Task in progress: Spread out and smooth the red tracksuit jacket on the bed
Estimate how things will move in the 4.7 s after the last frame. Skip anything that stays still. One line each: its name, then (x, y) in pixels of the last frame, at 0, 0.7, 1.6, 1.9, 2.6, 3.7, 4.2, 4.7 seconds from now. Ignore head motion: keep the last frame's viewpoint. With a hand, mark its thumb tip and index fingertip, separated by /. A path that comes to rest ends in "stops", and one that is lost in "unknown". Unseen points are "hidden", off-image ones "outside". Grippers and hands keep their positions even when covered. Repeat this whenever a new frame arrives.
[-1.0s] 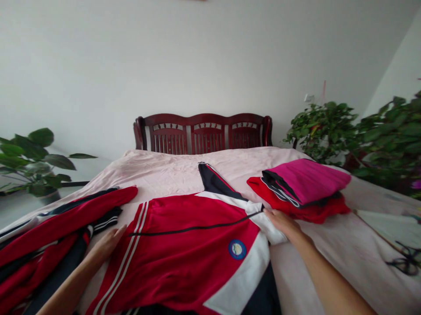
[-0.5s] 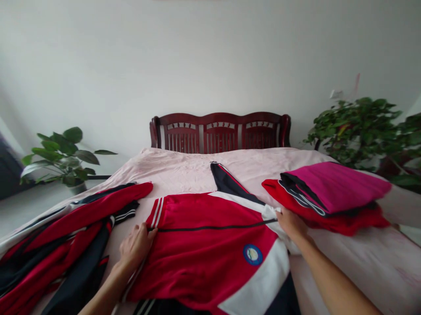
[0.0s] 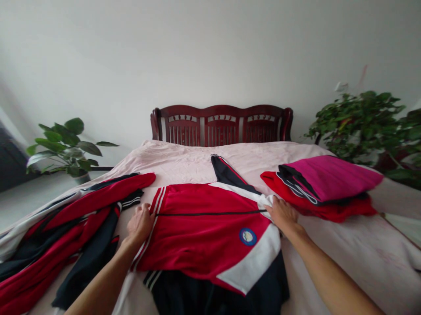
left hand: (153, 213)/(151, 209) (153, 264)/(163, 242) (161, 240)/(159, 250) unknown
right hand: (266, 204)/(271, 201) outside (258, 251)/(252, 249) (255, 216)/(250, 217) (247, 205)/(246, 198) (218, 237)/(213, 216) (257, 224)/(254, 210) (259, 236)/(253, 226)

